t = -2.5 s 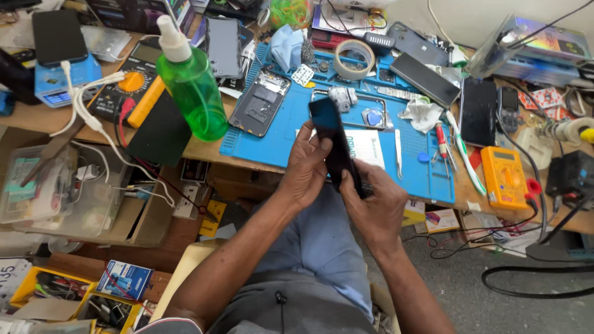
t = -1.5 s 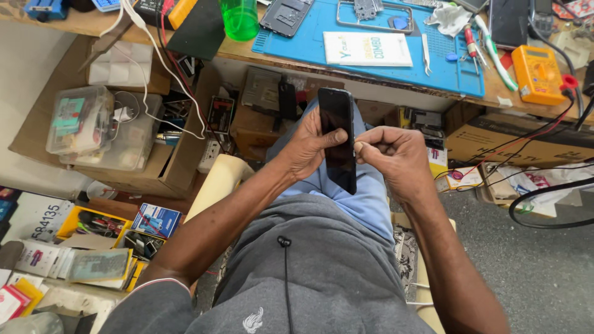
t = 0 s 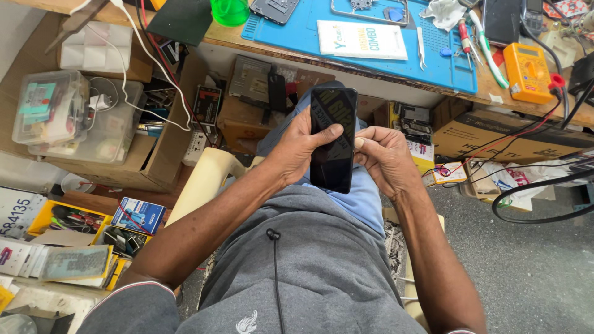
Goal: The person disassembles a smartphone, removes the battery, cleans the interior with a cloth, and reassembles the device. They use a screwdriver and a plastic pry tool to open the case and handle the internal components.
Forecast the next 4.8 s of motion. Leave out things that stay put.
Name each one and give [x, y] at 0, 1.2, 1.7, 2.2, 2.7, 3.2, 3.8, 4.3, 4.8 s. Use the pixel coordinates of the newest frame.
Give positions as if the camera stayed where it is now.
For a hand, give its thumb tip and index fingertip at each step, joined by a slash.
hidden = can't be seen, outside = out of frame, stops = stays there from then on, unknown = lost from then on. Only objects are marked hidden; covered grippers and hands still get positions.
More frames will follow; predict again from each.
black smartphone with open back: [332, 140] [331, 135] [328, 127] [321, 132] [352, 115] [354, 112] [367, 100] [366, 99] [351, 106]
left hand: [340, 128]/[339, 110] [339, 124]/[337, 103] [323, 106]/[329, 98] [331, 116]/[328, 101] [337, 135]/[340, 120] [333, 126]/[341, 115] [338, 138]/[337, 131] [337, 134]/[338, 132] [332, 124]/[338, 109]
right hand: [358, 140]/[354, 140] [356, 135]/[353, 137] [340, 149]/[341, 138] [337, 153]/[337, 143] [362, 138]/[363, 126] [356, 143]/[357, 132] [361, 151]/[366, 126] [363, 144]/[364, 129] [358, 148]/[359, 130]

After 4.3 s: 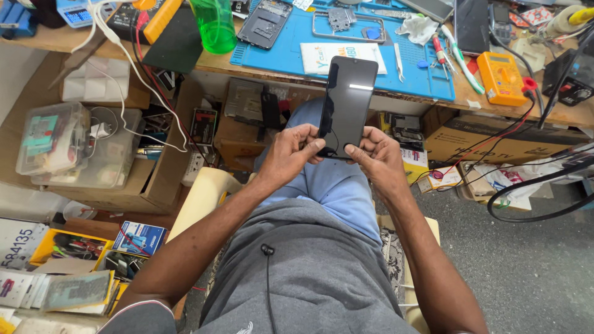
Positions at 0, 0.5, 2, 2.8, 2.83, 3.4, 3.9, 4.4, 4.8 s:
black smartphone with open back: [346, 108] [332, 114] [321, 141] [328, 140] [327, 141] [302, 130] [300, 134] [299, 105] [316, 107]
left hand: [322, 141]/[323, 139] [317, 131]/[322, 119] [296, 125]/[336, 128] [310, 127]/[341, 134] [311, 126]/[342, 131] [271, 112]/[315, 107] [272, 120]/[315, 113] [301, 119]/[266, 88] [311, 130]/[308, 111]
right hand: [347, 148]/[347, 135] [342, 151]/[342, 136] [333, 148]/[342, 121] [323, 149]/[332, 119] [322, 148]/[332, 118] [326, 166]/[328, 147] [317, 168]/[318, 160] [319, 157]/[326, 140] [333, 153]/[333, 145]

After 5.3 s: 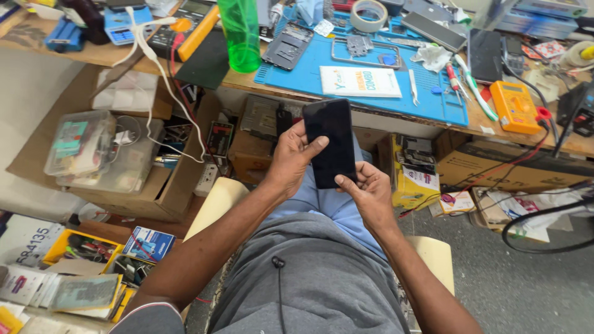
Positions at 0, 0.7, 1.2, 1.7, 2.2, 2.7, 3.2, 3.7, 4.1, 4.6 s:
black smartphone with open back: [330, 143] [334, 159] [330, 158] [334, 157] [356, 155] [356, 154] [331, 163] [335, 171] stops
left hand: [328, 139]/[330, 124] [330, 141]/[335, 131] [325, 134]/[332, 129] [335, 140]/[337, 124] [337, 167]/[332, 157] [337, 169]/[330, 163] [317, 163]/[318, 133] [311, 146]/[352, 154] [317, 148]/[355, 158] [321, 149]/[358, 160]
right hand: [337, 177]/[340, 170] [340, 179]/[341, 172] [343, 173]/[338, 168] [340, 170]/[344, 159] [359, 165]/[358, 164] [359, 166]/[358, 166] [335, 177]/[340, 163] [357, 162]/[356, 145] [355, 166]/[351, 146] [354, 166]/[351, 142]

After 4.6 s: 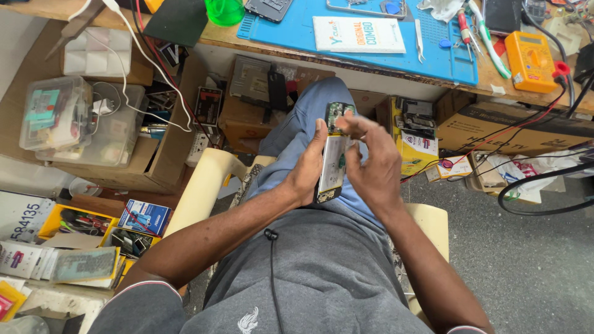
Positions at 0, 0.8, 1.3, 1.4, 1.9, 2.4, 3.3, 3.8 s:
black smartphone with open back: [333, 153] [339, 155] [339, 156] [341, 158] [346, 119] [367, 124] [343, 180] [303, 159]
left hand: [318, 124]/[359, 135] [320, 123]/[363, 133] [321, 123]/[362, 131] [321, 126]/[359, 134] [335, 110]/[320, 80] outside [337, 166]/[337, 156] [282, 181]/[284, 159]
right hand: [355, 142]/[352, 116] [354, 134]/[370, 107] [351, 134]/[365, 107] [350, 135]/[364, 105] [355, 144]/[360, 120] [370, 135]/[373, 114] [338, 205]/[351, 195] [345, 174]/[349, 168]

